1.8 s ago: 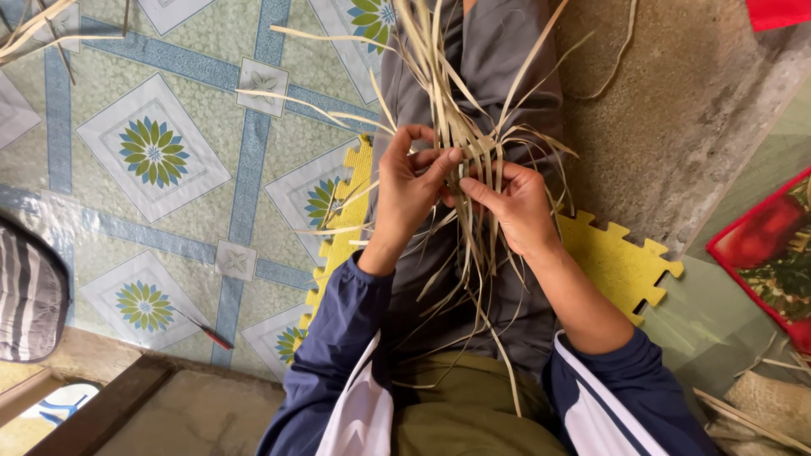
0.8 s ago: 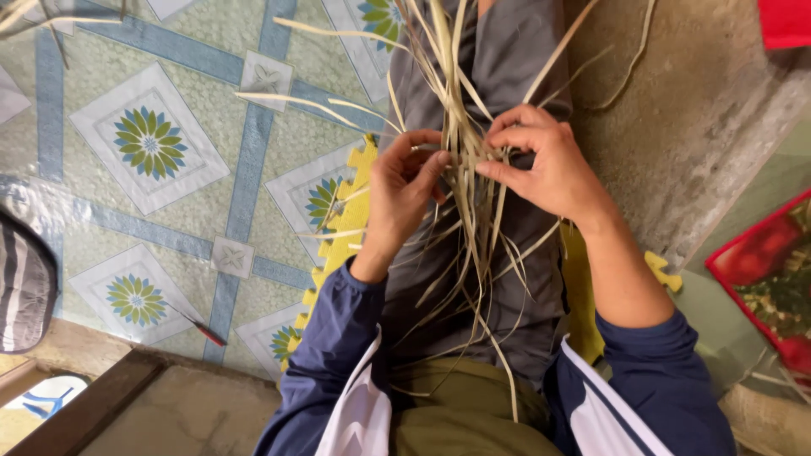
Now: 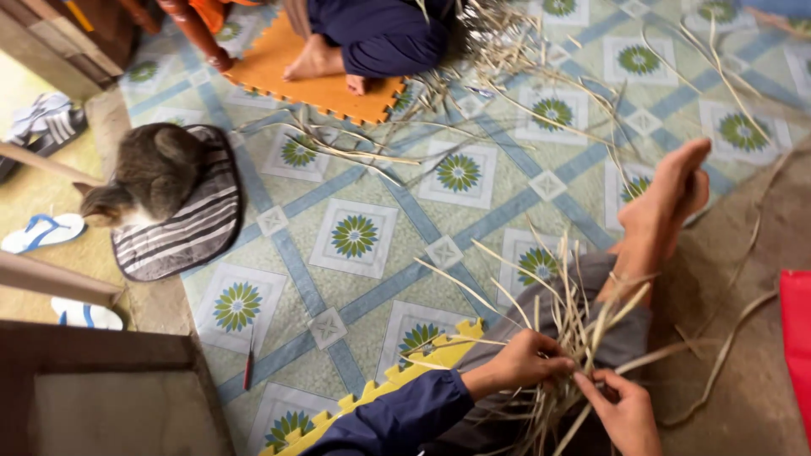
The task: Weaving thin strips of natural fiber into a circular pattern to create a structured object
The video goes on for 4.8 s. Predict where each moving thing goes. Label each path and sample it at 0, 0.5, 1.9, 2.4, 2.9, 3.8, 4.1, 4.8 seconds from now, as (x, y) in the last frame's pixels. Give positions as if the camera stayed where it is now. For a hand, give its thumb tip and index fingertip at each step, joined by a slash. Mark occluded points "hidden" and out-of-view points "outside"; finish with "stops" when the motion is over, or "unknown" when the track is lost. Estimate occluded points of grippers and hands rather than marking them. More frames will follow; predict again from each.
partly woven bundle of pale fiber strips: (577, 358) (581, 373) (595, 376) (583, 378) (575, 378) (586, 373) (599, 371) (596, 382)
left hand: (574, 364)/(568, 370) (579, 379)/(570, 386) (582, 363)/(570, 355) (564, 367)/(571, 364) (569, 371)/(572, 365) (579, 369)/(582, 351) (602, 371)/(591, 366) (588, 376)/(597, 376)
right hand: (579, 380)/(581, 385) (583, 390)/(581, 394) (616, 392)/(619, 382) (598, 389)/(595, 377) (574, 381)/(581, 371) (582, 373)/(581, 347) (592, 364)/(589, 335) (586, 359)/(594, 333)

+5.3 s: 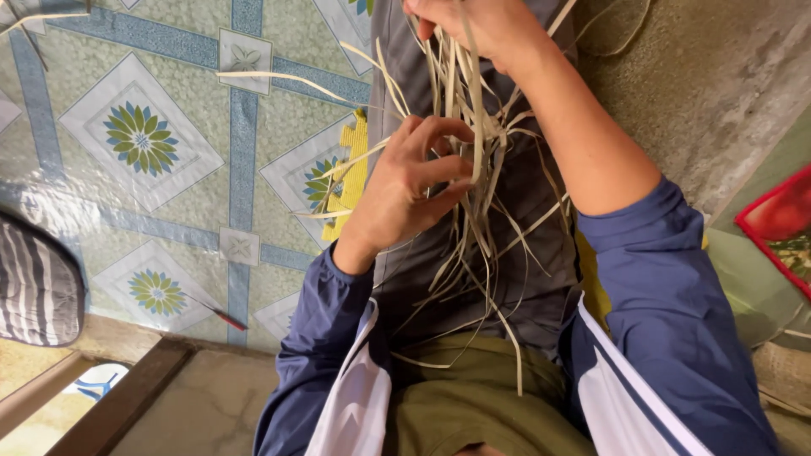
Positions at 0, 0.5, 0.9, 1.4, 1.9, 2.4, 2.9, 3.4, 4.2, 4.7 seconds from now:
partly woven bundle of pale fiber strips: (482, 137) (470, 143) (458, 134) (446, 130) (454, 131) (451, 134) (460, 131) (461, 138) (470, 139) (468, 135)
left hand: (471, 174)/(467, 181) (462, 167)/(460, 162) (437, 136)/(426, 142) (410, 115)/(403, 102) (441, 130)/(419, 120) (459, 162)/(450, 162) (463, 169)/(455, 174) (439, 162)/(446, 152) (451, 130)/(441, 136) (461, 147)/(453, 149)

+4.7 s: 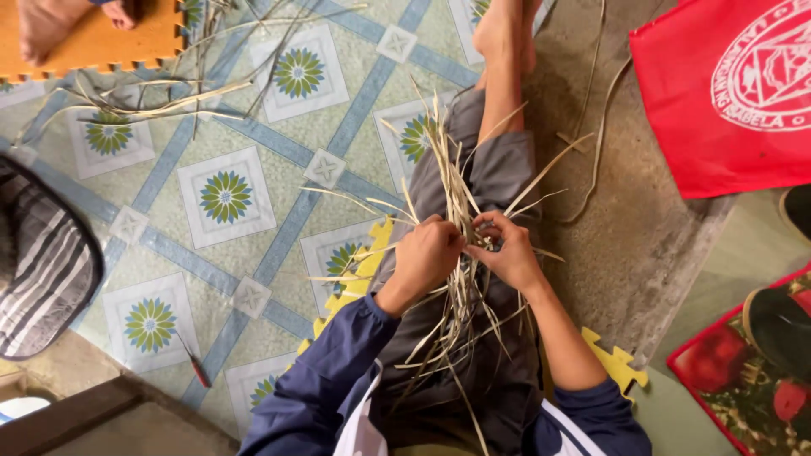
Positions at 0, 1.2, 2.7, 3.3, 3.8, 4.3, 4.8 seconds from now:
left hand: (464, 241)/(457, 245) (447, 239)/(441, 244) (448, 247)/(444, 245) (448, 250)/(446, 249) (454, 247)/(446, 247) (450, 248)/(454, 250) (446, 245)/(449, 247)
right hand: (462, 251)/(470, 224) (455, 235)/(476, 227) (449, 239)/(461, 244) (448, 238)/(461, 242) (453, 234)/(456, 224) (442, 251)/(441, 255) (496, 239)/(488, 238)

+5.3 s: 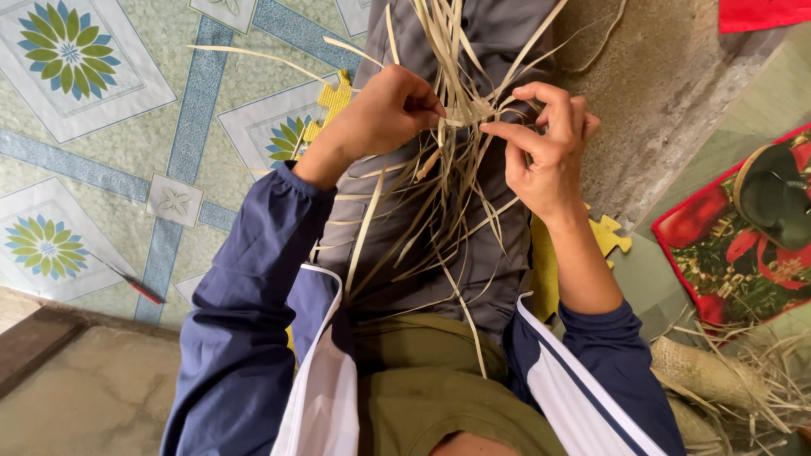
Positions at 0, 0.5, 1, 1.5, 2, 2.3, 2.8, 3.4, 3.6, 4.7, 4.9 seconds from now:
left hand: (436, 119)/(441, 126) (436, 122)/(441, 127) (436, 130)/(440, 132) (440, 130)/(437, 135) (440, 127)/(435, 139) (441, 128)/(441, 137) (451, 140)/(446, 140) (449, 138)/(448, 139) (453, 134)/(449, 138) (457, 133)/(453, 136) (461, 133)/(453, 136)
right hand: (516, 130)/(483, 128) (454, 133)/(464, 115) (438, 145)/(429, 144) (447, 147)/(442, 145) (451, 130)/(443, 134) (450, 137)/(448, 136) (447, 116)/(458, 112) (454, 101)/(461, 95) (463, 90)/(470, 83) (463, 142)/(460, 146) (462, 139)/(468, 133)

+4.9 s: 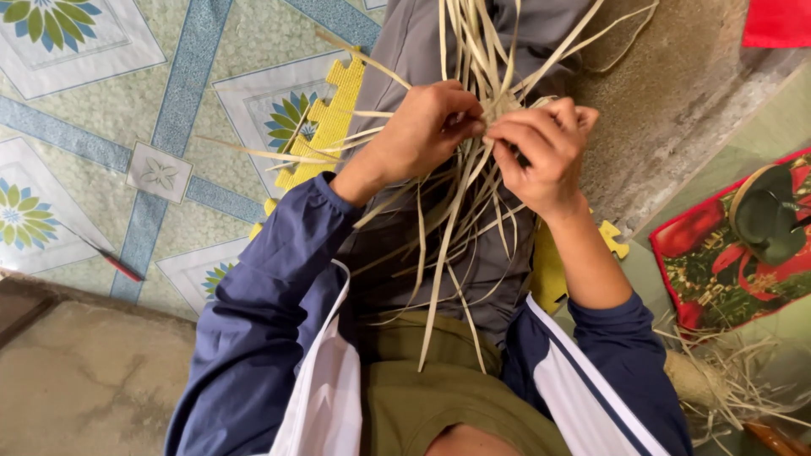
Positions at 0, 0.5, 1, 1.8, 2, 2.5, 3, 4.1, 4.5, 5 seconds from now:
left hand: (484, 129)/(475, 132) (489, 135)/(462, 146) (490, 129)/(474, 141) (480, 122)/(470, 119) (492, 117)/(472, 129) (488, 125)/(467, 132) (487, 115)/(468, 120) (497, 131)/(480, 128) (488, 118)/(459, 90) (487, 111)/(475, 103)
right hand: (486, 136)/(492, 130) (482, 106)/(494, 99) (489, 129)/(504, 114) (469, 228)/(463, 232) (550, 382)/(513, 418) (478, 122)/(469, 60) (507, 86)/(508, 72) (516, 111)/(510, 74) (492, 118)/(497, 96) (540, 123)/(554, 104)

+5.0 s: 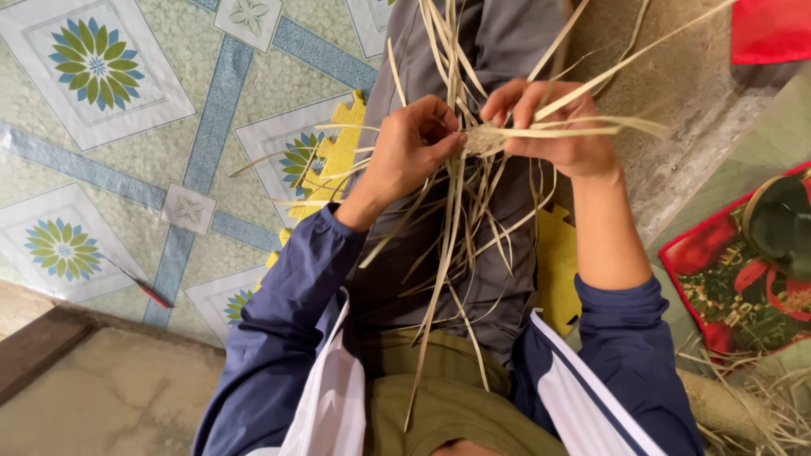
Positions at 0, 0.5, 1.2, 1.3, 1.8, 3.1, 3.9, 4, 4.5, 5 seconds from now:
partly woven bundle of pale fiber strips: (480, 141) (482, 136) (487, 134) (487, 133) (470, 138) (471, 149) (485, 154) (483, 155) (477, 156) (471, 155)
left hand: (467, 138)/(454, 132) (471, 135)/(473, 123) (484, 141)/(470, 140) (485, 140)/(473, 135) (456, 138)/(455, 127) (467, 167)/(459, 155) (487, 159)/(473, 166) (486, 161)/(472, 165) (468, 166)/(465, 167) (462, 165)/(460, 163)
right hand: (507, 146)/(517, 128) (531, 80)/(524, 16) (493, 143)/(488, 133) (493, 145)/(487, 134) (471, 148)/(471, 139) (471, 154)/(479, 150) (473, 148)/(477, 147) (474, 148)/(477, 146) (478, 152)/(480, 148) (470, 170)/(472, 156)

